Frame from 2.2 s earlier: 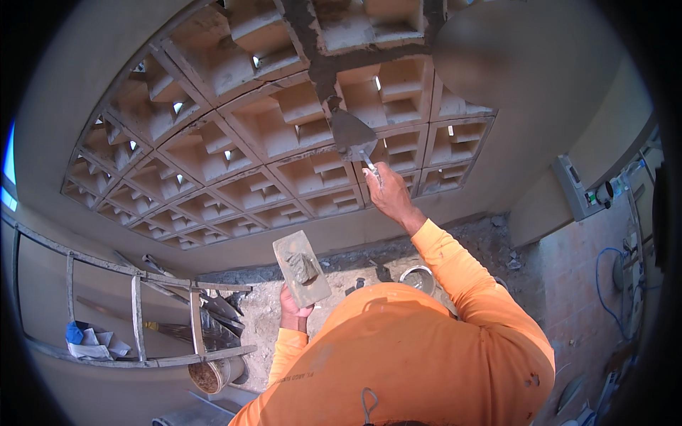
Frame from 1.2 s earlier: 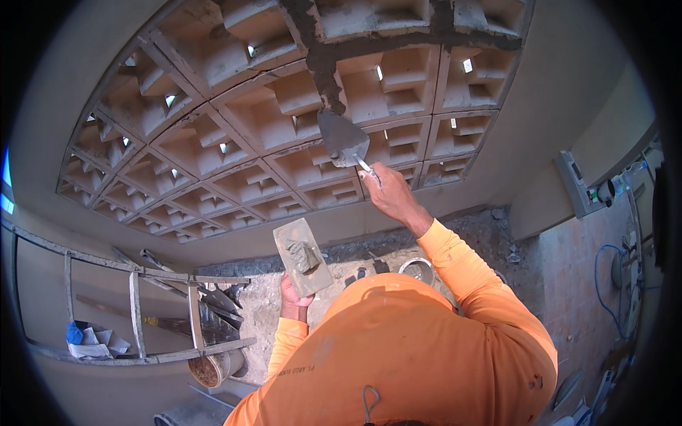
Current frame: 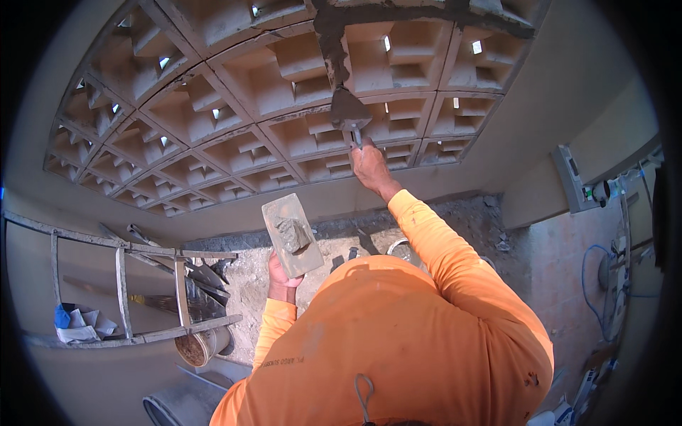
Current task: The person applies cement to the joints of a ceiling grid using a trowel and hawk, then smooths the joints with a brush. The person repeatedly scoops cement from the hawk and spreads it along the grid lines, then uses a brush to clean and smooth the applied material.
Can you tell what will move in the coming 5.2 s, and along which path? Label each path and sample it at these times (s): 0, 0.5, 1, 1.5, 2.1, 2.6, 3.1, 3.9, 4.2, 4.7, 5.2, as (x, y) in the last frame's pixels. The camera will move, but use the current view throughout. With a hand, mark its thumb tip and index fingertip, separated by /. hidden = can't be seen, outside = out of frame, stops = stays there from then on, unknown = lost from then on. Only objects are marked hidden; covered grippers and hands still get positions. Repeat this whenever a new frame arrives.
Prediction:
pointed metal trowel with wooden handle: (351, 115) (363, 164) (360, 194) (373, 181) (389, 120) (372, 114) (365, 115) (384, 128) (394, 128) (446, 115) (443, 104)
rectangular hawk board with cement: (292, 235) (294, 234) (324, 229) (331, 226) (317, 238) (309, 236) (307, 233) (305, 236) (305, 233) (294, 233) (302, 231)
left hand: (277, 246)/(290, 232) (282, 247)/(293, 234) (304, 237)/(318, 223) (310, 230)/(326, 217) (297, 241)/(312, 230) (290, 241)/(305, 230) (290, 239)/(305, 227) (287, 241)/(302, 229) (287, 239)/(301, 227) (278, 238)/(289, 222) (283, 237)/(297, 224)
right hand: (352, 147)/(361, 147) (378, 193)/(385, 196) (400, 207)/(410, 201) (407, 198)/(416, 188) (402, 154)/(410, 150) (385, 146)/(388, 145) (369, 155)/(374, 153) (385, 162)/(391, 162) (390, 164)/(390, 166) (440, 144)/(438, 153) (445, 134)/(448, 140)

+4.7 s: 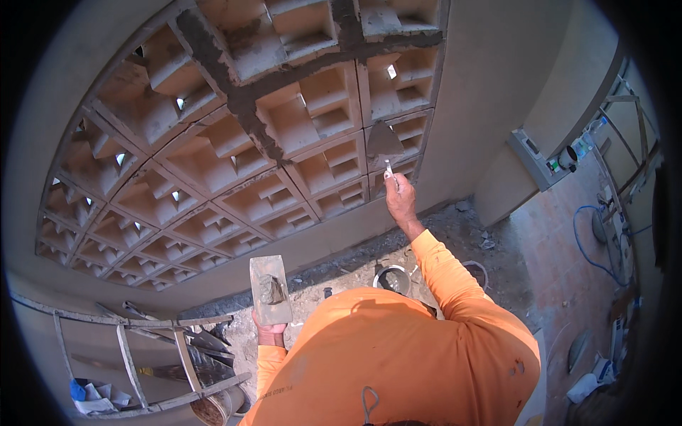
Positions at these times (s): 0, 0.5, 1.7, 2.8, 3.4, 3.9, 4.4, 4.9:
pointed metal trowel with wooden handle: (385, 145) (379, 135) (391, 124) (386, 111) (368, 98) (353, 137) (341, 112) (328, 116)
left hand: (258, 297)/(264, 281) (262, 295)/(272, 281) (265, 297)/(275, 281) (269, 293)/(279, 277) unknown
right hand: (384, 175)/(386, 183) (387, 163)/(393, 168) (395, 154)/(400, 159) (396, 141)/(401, 148) (375, 134)/(381, 144) (361, 171)/(370, 176) (338, 152)/(341, 164) (329, 155)/(337, 163)

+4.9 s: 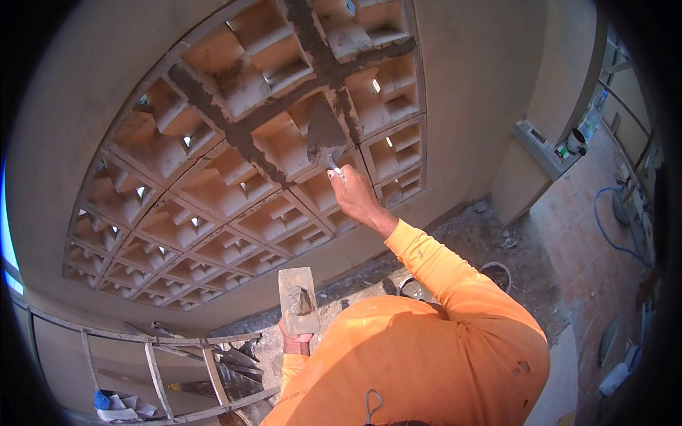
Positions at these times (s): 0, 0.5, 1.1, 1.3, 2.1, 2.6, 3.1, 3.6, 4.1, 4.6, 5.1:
pointed metal trowel with wooden handle: (326, 136) (339, 127) (360, 165) (364, 170) (365, 222) (331, 277) (328, 278) (326, 274) (274, 157) (266, 142) (255, 150)
rectangular hawk board with cement: (298, 300) (299, 298) (300, 300) (301, 299) (306, 280) (303, 266) (298, 260) (285, 270) (282, 298) stops
left hand: (284, 310)/(293, 294) (285, 307)/(292, 292) (286, 307)/(295, 292) (287, 308)/(295, 291) (296, 287)/(302, 277) (294, 273)/(304, 263) (292, 270)/(298, 260) (279, 278)/(282, 268) (275, 305)/(279, 295) stops
right hand: (331, 173)/(340, 180) (341, 166)/(349, 174) (361, 193)/(369, 198) (365, 202)/(372, 207) (388, 250)/(393, 240) (368, 270)/(366, 257) (359, 270)/(362, 260) (353, 270)/(360, 282) (317, 179)/(320, 168) (305, 160)/(306, 148) (291, 168)/(293, 158)

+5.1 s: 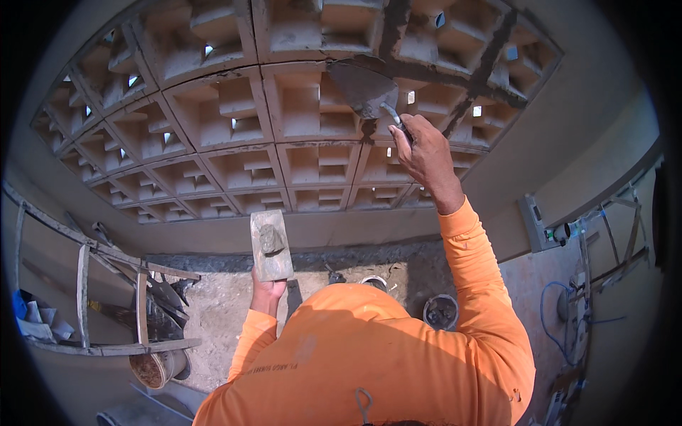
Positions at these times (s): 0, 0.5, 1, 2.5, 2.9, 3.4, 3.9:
pointed metal trowel with wooden handle: (370, 91) (373, 109) (356, 96) (317, 239) (328, 260) (341, 132) (352, 88)
rectangular hawk board with cement: (271, 245) (272, 245) (276, 247) (278, 231) (272, 225) (263, 244) (263, 242)
left hand: (261, 253)/(268, 245) (263, 253)/(270, 245) (265, 253)/(273, 244) (266, 240)/(275, 229) (263, 234)/(270, 224) (253, 252)/(260, 243) (252, 251)/(259, 241)
right hand: (396, 129)/(402, 122) (401, 148)/(405, 144) (386, 136)/(392, 133) (355, 237)/(364, 228) (356, 246)/(369, 250) (381, 172)/(381, 166) (382, 126)/(388, 121)

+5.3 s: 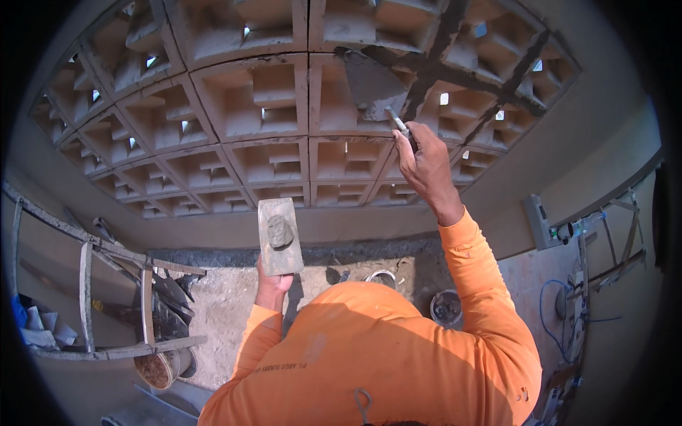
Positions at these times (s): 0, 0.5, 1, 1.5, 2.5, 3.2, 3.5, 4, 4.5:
pointed metal trowel with wooden handle: (375, 88) (360, 88) (351, 93) (331, 186) (336, 246) (355, 101) (348, 92) (338, 99) (343, 91)
rectangular hawk board with cement: (279, 236) (282, 236) (282, 235) (281, 226) (273, 221) (266, 232) stops
left hand: (267, 243)/(276, 234) (270, 242)/(279, 234) (270, 242)/(280, 233) (267, 236)/(278, 226) (262, 230)/(269, 219) (256, 237)/(263, 229) stops
right hand: (398, 135)/(405, 132) (386, 131)/(393, 128) (378, 132)/(387, 128) (377, 207)/(382, 197) (368, 235)/(377, 226) (383, 154)/(385, 150) (365, 146)/(369, 143) stops

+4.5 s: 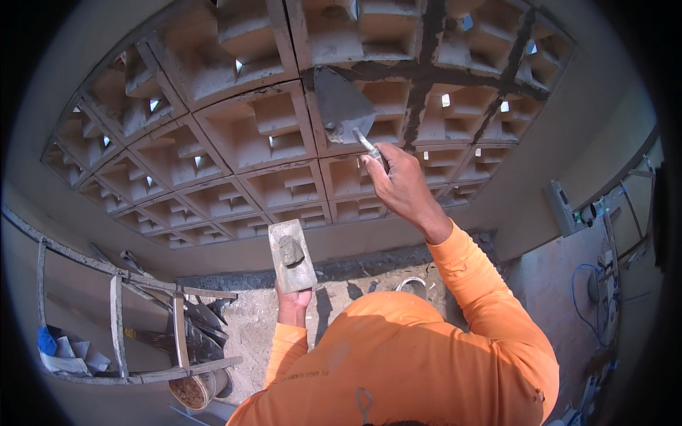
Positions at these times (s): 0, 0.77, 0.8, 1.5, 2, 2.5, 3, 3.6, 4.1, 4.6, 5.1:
pointed metal trowel with wooden handle: (344, 110) (361, 224) (361, 231) (414, 251) (454, 257) (437, 248) (444, 238) (514, 173) (512, 164) (509, 160) (498, 151)
rectangular hawk board with cement: (292, 256) (309, 241) (313, 241) (390, 223) (397, 223) (399, 223) (370, 236) (345, 236) (368, 230) (377, 221) (364, 209)
left hand: (282, 262)/(289, 254) (296, 247)/(306, 241) (300, 246)/(311, 240) (379, 225)/(391, 219) (385, 225)/(396, 221) (389, 227)/(398, 222) (358, 239)/(367, 234) (335, 232)/(341, 233) (359, 227)/(367, 229) (367, 221)/(375, 224) (355, 204)/(363, 206)
right hand: (368, 160)/(372, 158) (390, 249)/(388, 250) (393, 253)/(390, 254) (443, 275)/(441, 271) (493, 264)/(494, 249) (471, 256)/(475, 245) (468, 271)/(457, 265) (502, 200)/(499, 197) (501, 188)/(497, 185) (495, 180)/(491, 179) (485, 170)/(482, 171)

